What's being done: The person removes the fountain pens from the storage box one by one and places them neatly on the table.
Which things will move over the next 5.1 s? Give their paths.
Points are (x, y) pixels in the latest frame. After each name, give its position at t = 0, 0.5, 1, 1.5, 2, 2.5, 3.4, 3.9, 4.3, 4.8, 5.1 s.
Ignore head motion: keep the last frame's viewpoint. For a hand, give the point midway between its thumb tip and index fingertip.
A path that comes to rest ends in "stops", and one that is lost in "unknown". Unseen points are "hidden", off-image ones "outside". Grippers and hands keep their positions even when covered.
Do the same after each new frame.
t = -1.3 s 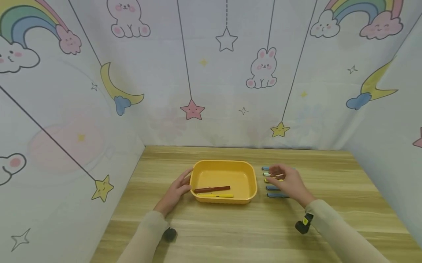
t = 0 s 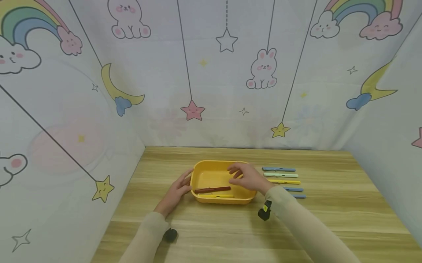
dark red fountain pen: (213, 189) (213, 189) (213, 189) (213, 190) (214, 189) (216, 186) (222, 174) (226, 173) (228, 174) (235, 173) (240, 173)
right hand: (224, 175) (217, 181) (216, 187) (216, 189) (217, 189) (218, 185) (223, 172) (227, 172) (228, 172) (236, 170) (241, 171)

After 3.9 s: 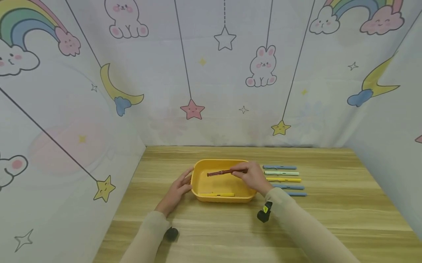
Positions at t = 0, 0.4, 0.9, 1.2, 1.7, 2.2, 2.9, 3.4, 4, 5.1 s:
dark red fountain pen: (226, 172) (228, 173) (235, 171) (240, 172) (252, 173) (266, 175) (280, 181) (289, 191) (290, 199) (288, 201)
right hand: (227, 171) (229, 171) (236, 169) (241, 170) (252, 171) (267, 173) (282, 180) (290, 189) (291, 196) (290, 200)

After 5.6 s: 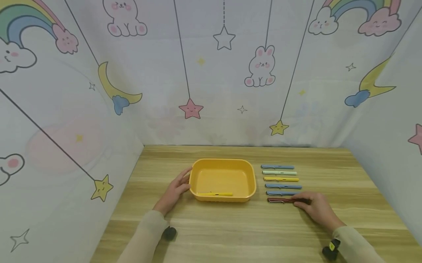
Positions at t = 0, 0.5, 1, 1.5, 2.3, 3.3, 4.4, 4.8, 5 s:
right hand: (288, 199) (288, 197) (283, 183) (266, 173) (231, 172) (218, 191) (218, 190) stops

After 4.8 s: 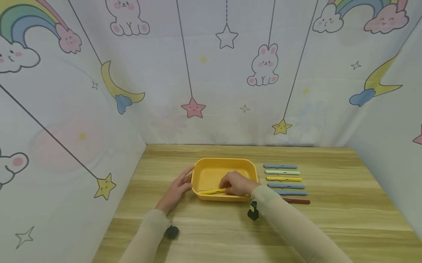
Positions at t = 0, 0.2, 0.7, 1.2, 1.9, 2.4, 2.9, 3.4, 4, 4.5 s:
yellow fountain pen: (216, 191) (216, 189) (218, 187) (220, 178) (225, 172) (228, 169) (231, 169) (241, 167) (262, 171) (279, 179)
right hand: (219, 189) (219, 187) (220, 184) (221, 175) (226, 169) (229, 169) (231, 168) (243, 167) (264, 170) (280, 179)

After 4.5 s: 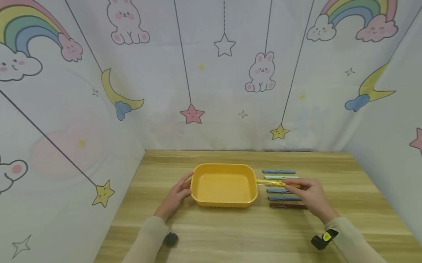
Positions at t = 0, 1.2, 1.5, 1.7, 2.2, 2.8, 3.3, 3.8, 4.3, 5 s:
yellow fountain pen: (278, 183) (293, 211) (291, 215) (291, 216) (291, 217) (290, 214) (290, 214) (290, 214) stops
right hand: (279, 183) (293, 208) (292, 211) (292, 213) (292, 216) (291, 216) (291, 215) (292, 215) (293, 215) (292, 206)

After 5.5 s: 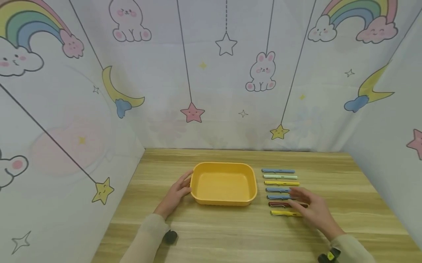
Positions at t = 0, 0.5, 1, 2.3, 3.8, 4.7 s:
right hand: (283, 193) (271, 184) (256, 179) (223, 186) (222, 194) (224, 191)

